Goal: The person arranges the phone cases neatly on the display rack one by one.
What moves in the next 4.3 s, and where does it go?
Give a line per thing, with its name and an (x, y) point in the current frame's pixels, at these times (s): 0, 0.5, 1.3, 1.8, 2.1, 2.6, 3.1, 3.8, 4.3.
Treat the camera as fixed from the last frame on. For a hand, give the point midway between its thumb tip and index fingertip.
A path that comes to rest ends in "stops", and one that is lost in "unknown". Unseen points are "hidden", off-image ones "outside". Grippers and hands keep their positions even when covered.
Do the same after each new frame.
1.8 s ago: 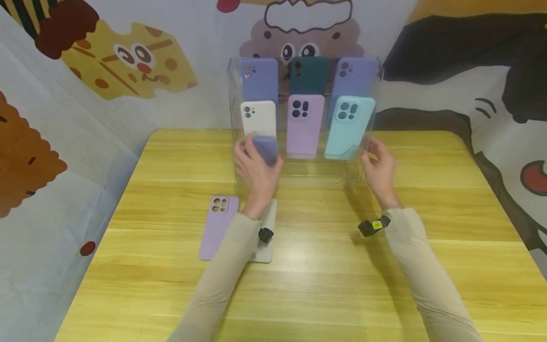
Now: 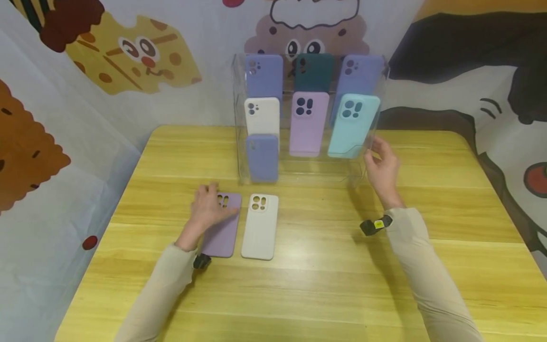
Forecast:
lilac phone case: (221, 225) (222, 225) (221, 219) (233, 206) (244, 199) (269, 183) (286, 173) (315, 145) (312, 150)
left hand: (227, 198) (231, 204) (231, 198) (242, 184) (252, 176) (278, 160) (295, 148) (323, 124) (321, 130)

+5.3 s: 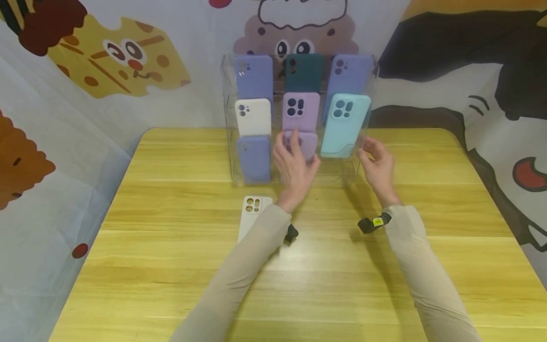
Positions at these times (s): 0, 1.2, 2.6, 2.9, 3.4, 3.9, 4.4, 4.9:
off-white phone case with large camera cutouts: (255, 227) (255, 227) (255, 229) (255, 229) (256, 228) (262, 223) (295, 208) (327, 182)
left hand: (306, 141) (295, 161) (266, 206) (265, 206) (266, 209) (276, 205) (308, 186) (339, 159)

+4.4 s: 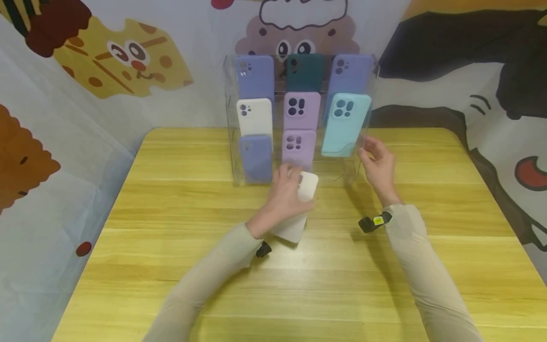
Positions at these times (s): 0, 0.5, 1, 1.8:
off-white phone case with large camera cutouts: (296, 206) (328, 180) (339, 146) hidden
left hand: (309, 185) (340, 159) (348, 126) unknown

